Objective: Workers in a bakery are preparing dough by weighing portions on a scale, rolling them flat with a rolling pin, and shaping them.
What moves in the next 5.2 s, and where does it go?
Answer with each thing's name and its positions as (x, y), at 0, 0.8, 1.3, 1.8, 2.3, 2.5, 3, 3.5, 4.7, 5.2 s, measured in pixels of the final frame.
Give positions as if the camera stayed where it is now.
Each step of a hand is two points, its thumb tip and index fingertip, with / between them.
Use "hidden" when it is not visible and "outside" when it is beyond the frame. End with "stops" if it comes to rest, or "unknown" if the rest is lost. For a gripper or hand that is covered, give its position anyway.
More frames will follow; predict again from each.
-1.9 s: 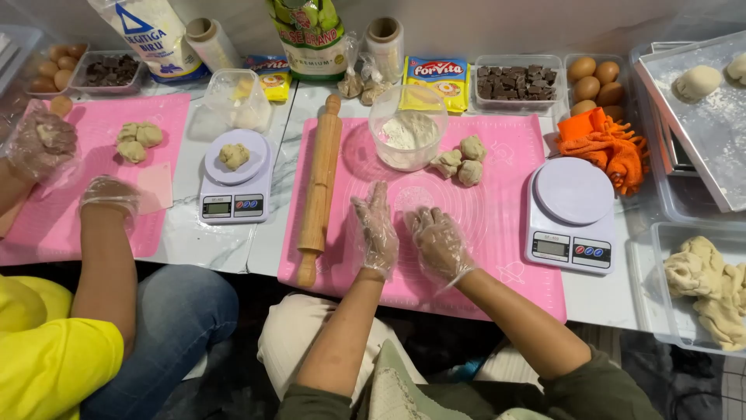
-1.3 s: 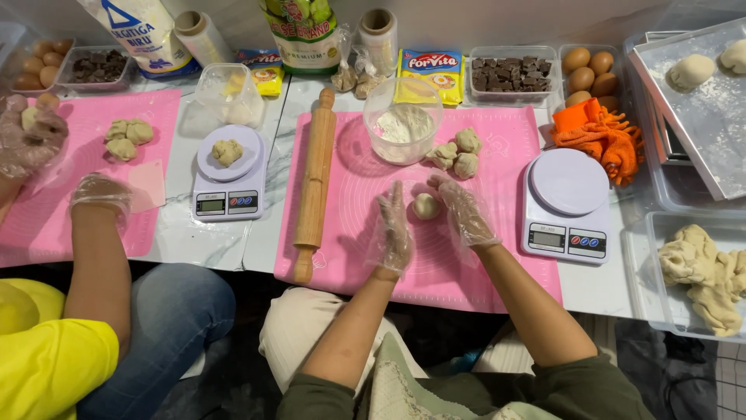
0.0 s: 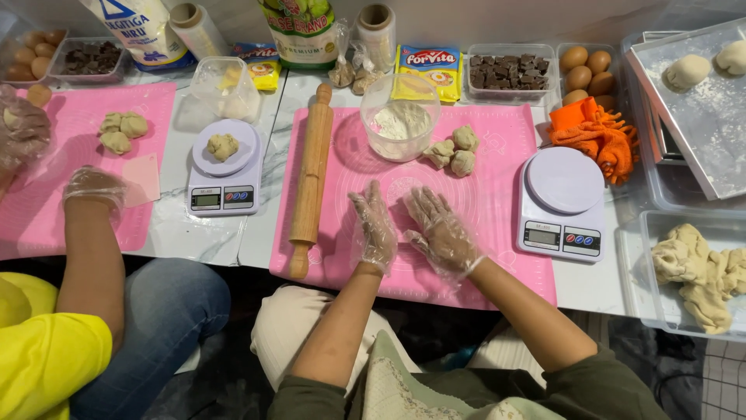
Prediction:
smooth round dough ball: hidden (423, 207) (412, 210) (408, 207) (419, 208) (423, 213) (406, 219) (412, 216) (422, 212) (418, 211)
left hand: (357, 188)/(377, 173) (422, 227)/(413, 200) (375, 197)/(392, 180) (415, 217)/(409, 195) (433, 208)/(422, 187) (428, 219)/(420, 192) (387, 186)/(412, 206) (404, 193)/(413, 200) (421, 228)/(411, 200) (375, 199)/(392, 176)
right hand: (404, 235)/(404, 198) (463, 184)/(423, 174) (440, 192)/(442, 171) (409, 218)/(402, 186) (407, 233)/(413, 188) (403, 235)/(413, 192) (424, 224)/(424, 192) (405, 234)/(410, 199) (435, 201)/(413, 185) (451, 191)/(442, 177)

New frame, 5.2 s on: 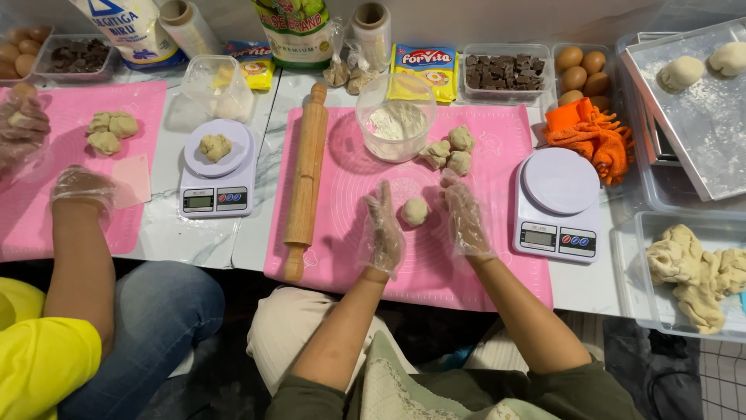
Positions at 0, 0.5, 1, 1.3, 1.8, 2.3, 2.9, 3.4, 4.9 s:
smooth round dough ball: (414, 211) (418, 208) (422, 205) (425, 203) (430, 202) (423, 213) (421, 212) (420, 212) (429, 213)
left hand: (370, 199)/(388, 176) (335, 200)/(356, 176) (328, 204)/(351, 178) (331, 201)/(355, 181) (398, 200)/(419, 188) (404, 203)/(418, 200) (373, 209)/(365, 189) (401, 209)/(432, 200) (392, 201)/(401, 204)
right hand: (447, 191)/(437, 177) (408, 215)/(403, 210) (411, 207)/(412, 185) (415, 211)/(423, 187) (474, 171)/(443, 164) (460, 197)/(444, 177) (405, 231)/(398, 203) (450, 194)/(425, 177) (459, 186)/(448, 173)

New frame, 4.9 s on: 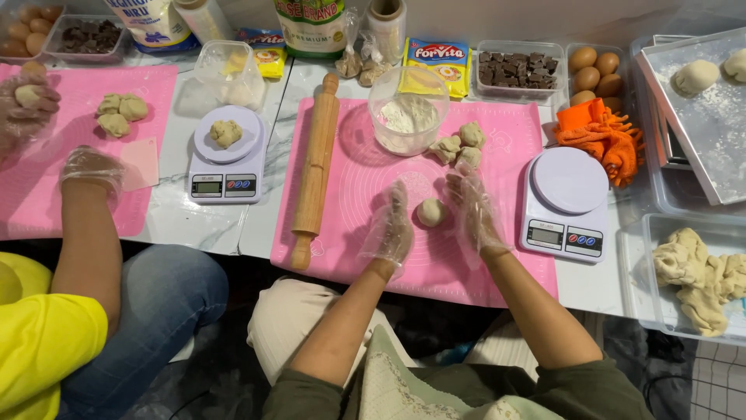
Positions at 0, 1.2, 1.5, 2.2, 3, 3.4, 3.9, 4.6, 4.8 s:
smooth round dough ball: (430, 212) (430, 212) (452, 200) (431, 194) (424, 198) (428, 199) (432, 207) (453, 219) (601, 167)
left hand: (402, 193)/(410, 197) (396, 183)/(411, 171) (449, 212)/(450, 197) (373, 183)/(389, 171) (402, 186)/(415, 176) (401, 194)/(413, 182) (402, 183)/(414, 177) (439, 209)/(445, 203) (427, 208)/(439, 203)
right hand: (468, 181)/(457, 168) (469, 162)/(454, 158) (484, 175)/(455, 162) (429, 195)/(431, 178) (420, 213)/(419, 198) (440, 196)/(434, 181) (420, 225)/(428, 191) (450, 235)/(455, 200) (574, 183)/(607, 147)

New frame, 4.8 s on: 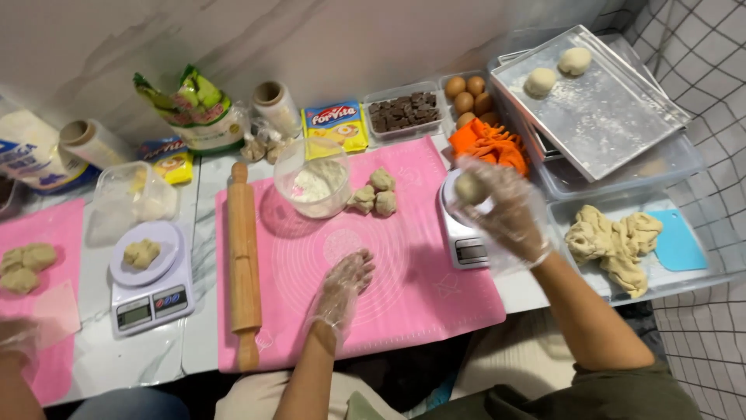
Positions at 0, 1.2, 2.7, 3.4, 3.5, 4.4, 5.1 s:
smooth round dough ball: (471, 188) (564, 119) stops
small lumpy dough piece: (385, 203) (385, 203) (385, 203) (385, 203) (385, 203) (355, 255) (337, 218)
left hand: (352, 261)/(364, 251) (350, 254)/(359, 251) (332, 257)/(345, 251) (318, 251)/(334, 246) (315, 251)/(332, 246) (261, 253)/(272, 247) (269, 250)/(280, 245)
right hand: (458, 205)/(469, 171) (567, 130)/(574, 110) (584, 107)/(587, 104) (445, 153)/(442, 146) (409, 183)/(404, 176) (348, 251)/(350, 242) (332, 212)/(335, 216)

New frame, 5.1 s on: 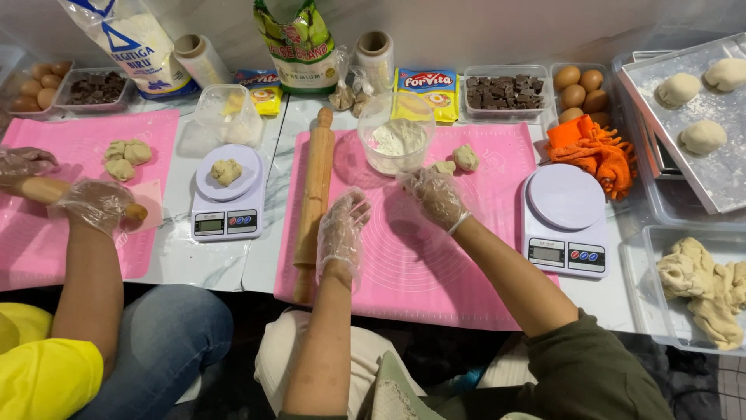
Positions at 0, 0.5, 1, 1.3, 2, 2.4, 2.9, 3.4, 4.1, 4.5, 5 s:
small lumpy dough piece: (413, 183) (415, 204) (415, 204) (415, 204) (415, 204) (415, 204) (411, 199) (428, 192) (462, 226) (451, 213) (467, 219)
left hand: (351, 196)/(360, 194) (351, 196)/(362, 194) (349, 187)/(363, 190) (344, 187)/(357, 185) (338, 208)/(348, 206) (346, 202)/(356, 199) (347, 200)/(358, 198) (354, 197)/(365, 194) (362, 199)/(372, 196) (364, 202)/(375, 199) (369, 203)/(380, 200)
right hand: (410, 176)/(411, 181) (433, 177)/(425, 166) (401, 140)/(398, 137) (403, 143)/(407, 136) (451, 139)/(449, 145) (415, 179)/(430, 177) (410, 200)/(406, 190) (427, 192)/(424, 190) (469, 189)/(462, 213) (467, 185)/(463, 206) (463, 196)/(471, 200)

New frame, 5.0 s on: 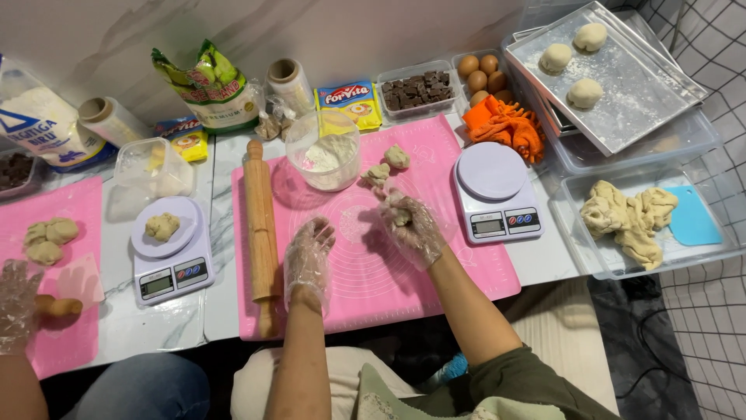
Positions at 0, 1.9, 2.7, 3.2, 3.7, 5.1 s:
small lumpy dough piece: (400, 217) hidden (345, 210) (384, 214) (387, 191) hidden
left hand: (309, 224)/(320, 219) (294, 224)/(303, 219) (305, 227)/(315, 225) (321, 225)/(329, 222) (315, 225)/(323, 220) (300, 228)/(308, 224)
right hand: (393, 198)/(402, 199) (344, 231)/(324, 218) (332, 214)/(328, 208) (384, 171)/(388, 193) (393, 175)/(389, 172) (335, 232)/(332, 235)

